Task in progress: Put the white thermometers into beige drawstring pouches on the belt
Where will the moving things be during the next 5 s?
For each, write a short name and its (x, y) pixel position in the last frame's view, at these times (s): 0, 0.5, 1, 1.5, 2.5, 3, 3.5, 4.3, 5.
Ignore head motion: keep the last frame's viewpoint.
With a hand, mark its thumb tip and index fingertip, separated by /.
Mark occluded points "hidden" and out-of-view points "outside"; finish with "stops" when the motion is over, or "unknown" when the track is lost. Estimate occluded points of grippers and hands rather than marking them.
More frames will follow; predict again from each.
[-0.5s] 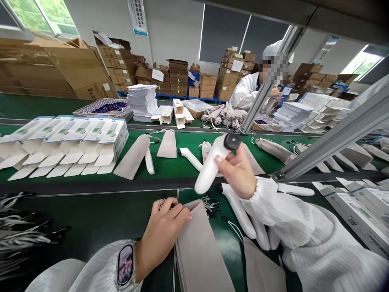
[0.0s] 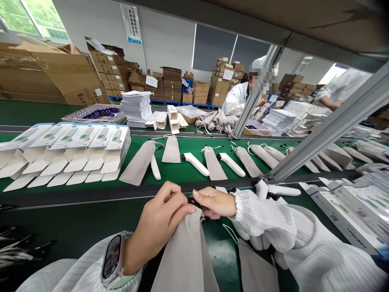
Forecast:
beige drawstring pouch: (182, 255) (201, 260) hidden hidden hidden hidden hidden hidden hidden
white thermometer: (232, 164) (232, 164) (232, 164) (245, 146) hidden hidden hidden hidden hidden
beige drawstring pouch: hidden hidden (200, 244) (202, 246) (185, 246) (197, 246) (227, 251) (246, 255) (246, 255)
white thermometer: (196, 163) (196, 163) (196, 163) (196, 163) (196, 163) (196, 163) (196, 163) (219, 169) hidden
left hand: (190, 203)/(186, 210) (201, 206)/(200, 220) (184, 220)/(191, 210) (190, 217)/(187, 227) (202, 193)/(187, 206) (180, 206)/(163, 224) (208, 216)/(213, 205) (211, 213)/(207, 214) (196, 201)/(192, 207)
right hand: (190, 196)/(197, 214) (207, 254)/(191, 218) (249, 149)/(252, 141) (244, 145)/(249, 133) (201, 201)/(202, 212) (218, 213)/(212, 195) (241, 174)/(240, 171) (223, 164)/(226, 148) (227, 186)/(225, 200)

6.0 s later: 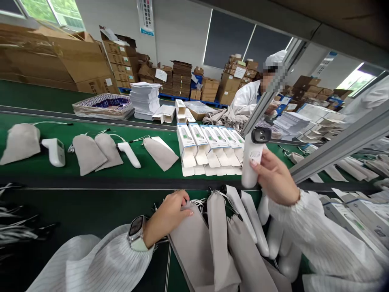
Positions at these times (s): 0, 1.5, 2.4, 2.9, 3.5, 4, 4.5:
beige drawstring pouch: (246, 260) (246, 260) (237, 260) outside (216, 124) (212, 138) (212, 138)
beige drawstring pouch: (220, 239) (220, 239) (220, 239) (205, 277) (206, 128) (195, 130) (195, 130)
white thermometer: (253, 157) (171, 203) hidden hidden hidden hidden hidden
beige drawstring pouch: (193, 247) outside outside outside (204, 130) hidden hidden
white thermometer: (163, 144) hidden hidden hidden hidden (224, 148) hidden
beige drawstring pouch: hidden hidden hidden (157, 247) (157, 247) (157, 247) (153, 274)
left hand: (191, 209)/(189, 203) (170, 207)/(171, 213) (197, 255)/(200, 233) (206, 250)/(212, 221) (219, 112)/(223, 101) (156, 244)/(165, 228) (146, 251)/(144, 247)
right hand: (252, 160)/(254, 150) (182, 184)/(182, 201) (242, 271)/(241, 238) (200, 217)/(197, 212) (222, 112)/(217, 114) (226, 143)/(226, 142) unknown

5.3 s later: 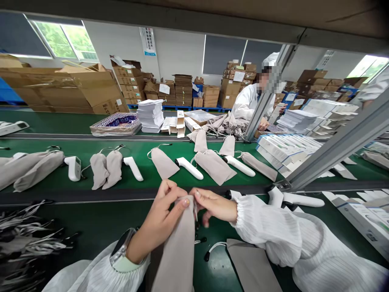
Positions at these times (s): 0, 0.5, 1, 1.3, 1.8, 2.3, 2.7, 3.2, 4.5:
beige drawstring pouch: (178, 247) (200, 249) hidden hidden hidden hidden hidden hidden hidden
white thermometer: (239, 165) (239, 165) (249, 159) (251, 157) (233, 163) (201, 190) hidden hidden hidden
beige drawstring pouch: hidden hidden (198, 270) (198, 270) (193, 240) (183, 248) (174, 250) (204, 248) hidden
white thermometer: (190, 168) (190, 168) (190, 168) (190, 168) (190, 168) (190, 168) (190, 168) (190, 168) (215, 206)
beige drawstring pouch: hidden hidden hidden hidden hidden hidden (198, 264) (198, 264) (203, 256)
left hand: (189, 199)/(190, 205) (186, 197)/(175, 216) (181, 257)/(180, 253) (183, 279)/(180, 272) (185, 207)/(189, 206) (195, 195)/(195, 203) (197, 197)/(193, 205) (217, 199)/(220, 191) (196, 218)/(194, 222)
right hand: (193, 193)/(192, 206) (213, 219)/(206, 193) unknown

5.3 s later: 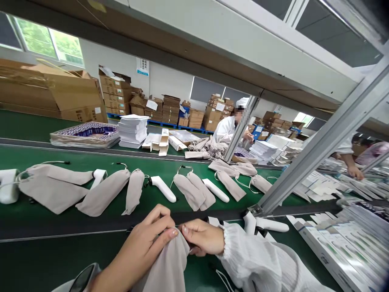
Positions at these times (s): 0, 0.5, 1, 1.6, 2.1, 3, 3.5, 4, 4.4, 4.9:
beige drawstring pouch: (167, 266) (192, 272) (238, 179) hidden hidden hidden hidden hidden hidden hidden
white thermometer: (216, 190) (216, 190) (216, 190) (207, 200) outside hidden hidden hidden hidden hidden
beige drawstring pouch: hidden hidden (155, 278) outside outside outside outside hidden hidden hidden
white thermometer: (163, 188) (163, 188) (163, 188) (163, 188) (163, 188) (163, 188) (163, 188) (211, 187) (238, 186) outside
left hand: (175, 227)/(172, 240) (173, 249)/(162, 276) (161, 244)/(163, 233) (156, 288)/(149, 277) (157, 270)/(150, 275) (171, 249)/(161, 265) (173, 240)/(169, 258) outside (157, 262)/(152, 261) (163, 264)/(163, 258)
right hand: (180, 229)/(184, 247) (207, 278)/(192, 226) (236, 172)/(239, 172) (219, 190)/(219, 184) outside (174, 254)/(175, 280) outside/(164, 258) unknown

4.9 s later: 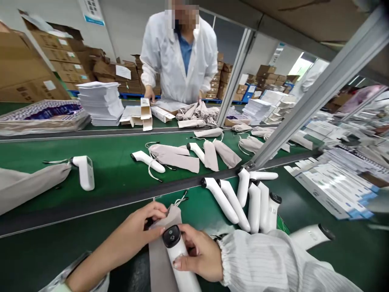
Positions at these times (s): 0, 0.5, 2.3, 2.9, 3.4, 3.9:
white thermometer: (180, 260) (193, 242) hidden hidden hidden hidden
white thermometer: (197, 152) (197, 152) (231, 137) (179, 266) (180, 267) hidden
beige drawstring pouch: hidden hidden (174, 264) (174, 253) (173, 257) (161, 251)
white thermometer: (148, 161) (148, 161) (148, 161) (148, 161) (148, 161) (216, 148)
left hand: (166, 226)/(166, 221) (164, 221)/(162, 233) (167, 251)/(168, 252) (159, 227)/(160, 225) (158, 239)/(154, 243) (144, 224)/(157, 215)
right hand: (172, 273)/(171, 235) (196, 231)/(192, 204) (226, 133)/(234, 125) (174, 279)/(165, 248) (173, 284)/(164, 251) (215, 150)/(216, 143)

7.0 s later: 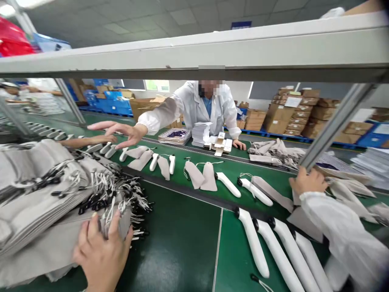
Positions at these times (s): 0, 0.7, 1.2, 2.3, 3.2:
white thermometer: (229, 184) (241, 182) (258, 190) hidden hidden
bunch of beige drawstring pouches: (67, 239) (46, 270) hidden (250, 291) (213, 276)
left hand: (134, 225)/(123, 209) (108, 238)/(106, 217) unknown
right hand: (284, 174)/(292, 165) (247, 190)/(251, 186) (237, 208)/(233, 183) (264, 256)/(261, 231) unknown

